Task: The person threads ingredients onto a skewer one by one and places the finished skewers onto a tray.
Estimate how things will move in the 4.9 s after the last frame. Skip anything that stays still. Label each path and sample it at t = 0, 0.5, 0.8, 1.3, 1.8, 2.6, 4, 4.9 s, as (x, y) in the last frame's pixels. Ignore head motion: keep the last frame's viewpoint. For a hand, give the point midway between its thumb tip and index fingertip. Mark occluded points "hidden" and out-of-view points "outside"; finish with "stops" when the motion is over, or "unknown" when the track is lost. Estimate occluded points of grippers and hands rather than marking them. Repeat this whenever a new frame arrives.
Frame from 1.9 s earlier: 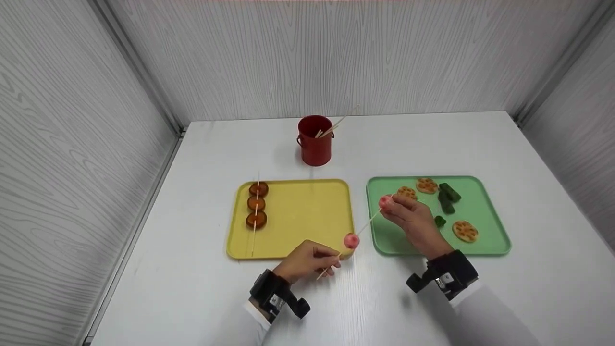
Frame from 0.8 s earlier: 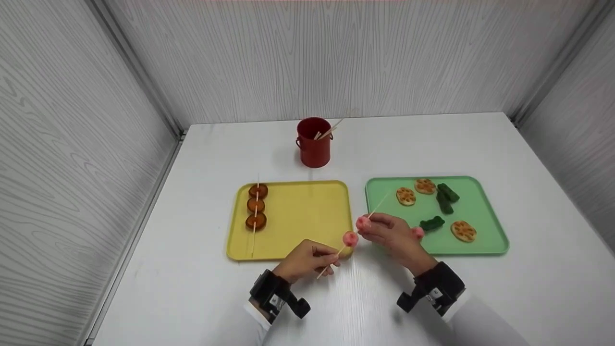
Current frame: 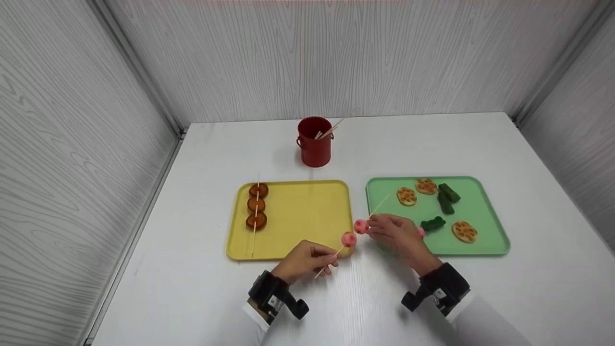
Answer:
pink meatball: (419, 232) (419, 232) (419, 232) (419, 232) (413, 233) (404, 223) (400, 201) (404, 202)
right hand: (368, 213) (397, 199) (402, 205) (408, 217) (406, 226) (397, 215) (401, 193) (403, 191)

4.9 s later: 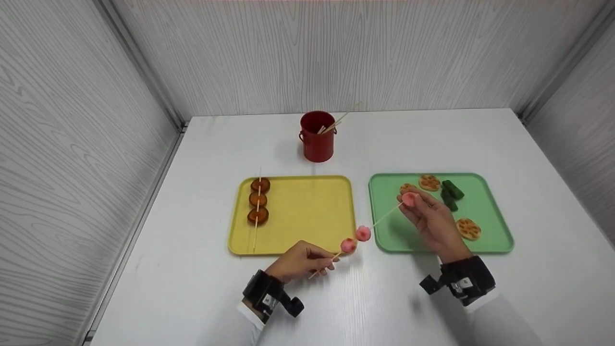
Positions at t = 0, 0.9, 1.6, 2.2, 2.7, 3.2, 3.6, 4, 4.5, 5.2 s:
wooden skewer: (357, 239) (356, 239) (355, 239) (359, 232) (357, 232) (355, 231) (335, 218) (301, 202) (288, 207) (282, 208)
pink meatball: (349, 245) (350, 243) (349, 243) (353, 237) (351, 237) (350, 237) (333, 220) (301, 203) (288, 204) (282, 208)
pink meatball: (362, 234) (364, 232) (363, 231) (365, 226) (363, 226) (361, 226) (342, 206) (304, 190) (290, 194) (282, 197)
pink meatball: (408, 199) (403, 200) (399, 200) (380, 210) (374, 214) (372, 214) (350, 195) (307, 177) (291, 184) (283, 187)
left hand: (331, 257) (332, 255) (333, 255) (336, 251) (336, 250) (334, 251) (321, 237) (295, 221) (285, 218) (280, 222)
right hand: (407, 187) (403, 189) (397, 193) (379, 204) (370, 208) (367, 208) (370, 208) (369, 211) (374, 210) (377, 235)

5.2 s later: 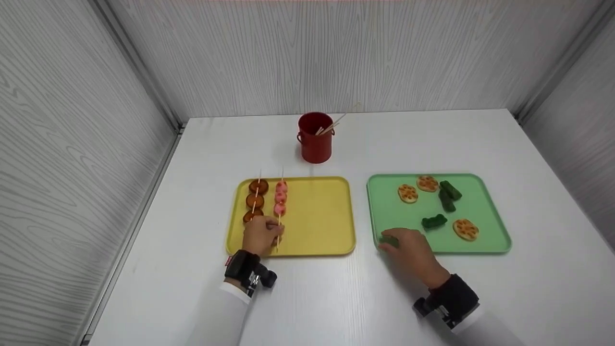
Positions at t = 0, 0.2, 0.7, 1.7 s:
left hand: (278, 223) (275, 225) (280, 205) (304, 133)
right hand: (375, 236) (378, 242) (383, 246) (383, 244)

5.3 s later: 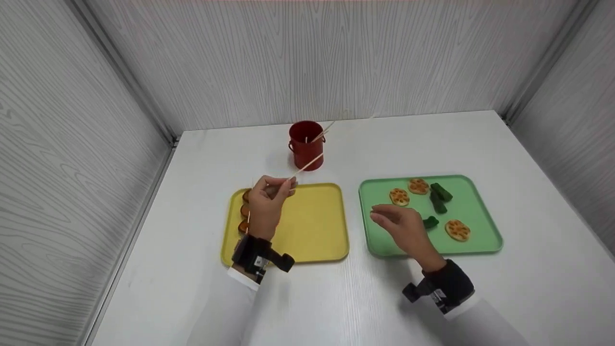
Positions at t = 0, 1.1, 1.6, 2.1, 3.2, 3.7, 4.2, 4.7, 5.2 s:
wooden skewer: (320, 157) (365, 203) (370, 211) (366, 222) (359, 234) (350, 232) (346, 226) stops
green pepper piece: (430, 223) (430, 223) (430, 223) (430, 223) (430, 223) (430, 223) (430, 223) (430, 223) (415, 224)
left hand: (285, 177) (319, 226) (329, 236) (338, 242) (348, 261) (343, 254) (338, 251) (333, 250) (332, 251)
right hand: (368, 208) (384, 185) (383, 187) (371, 197) (358, 206) (367, 206) (396, 214) (405, 218) (413, 218)

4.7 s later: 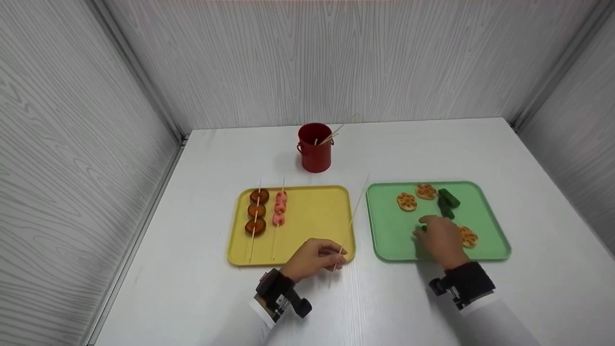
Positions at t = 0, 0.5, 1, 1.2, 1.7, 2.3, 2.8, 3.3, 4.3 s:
wooden skewer: (350, 228) (349, 229) (349, 229) (348, 229) (350, 231) (352, 234) (355, 234) (361, 242) (363, 243)
green pepper piece: (425, 229) (425, 229) (426, 218) (424, 215) (417, 208) (403, 221) (395, 215) (399, 198) (398, 199)
left hand: (340, 253) (339, 254) (339, 255) (338, 255) (339, 258) (339, 260) (340, 261) (341, 266) (341, 266)
right hand: (413, 222) (420, 223) (419, 213) (412, 208) (408, 201) (403, 203) (399, 202) (405, 192) (403, 194)

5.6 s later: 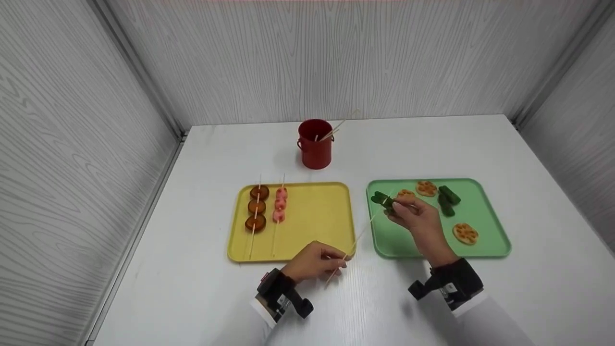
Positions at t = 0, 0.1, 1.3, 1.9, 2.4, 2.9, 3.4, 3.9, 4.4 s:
wooden skewer: (357, 238) (357, 238) (353, 230) (351, 228) stops
green pepper piece: (383, 201) (381, 202) (348, 234) (348, 235) (345, 235) stops
left hand: (342, 258) (342, 257) (343, 247) (340, 247) (337, 247) stops
right hand: (389, 199) (387, 201) (354, 231) (374, 219) (417, 197) (445, 188) (445, 196) (443, 201) (436, 205)

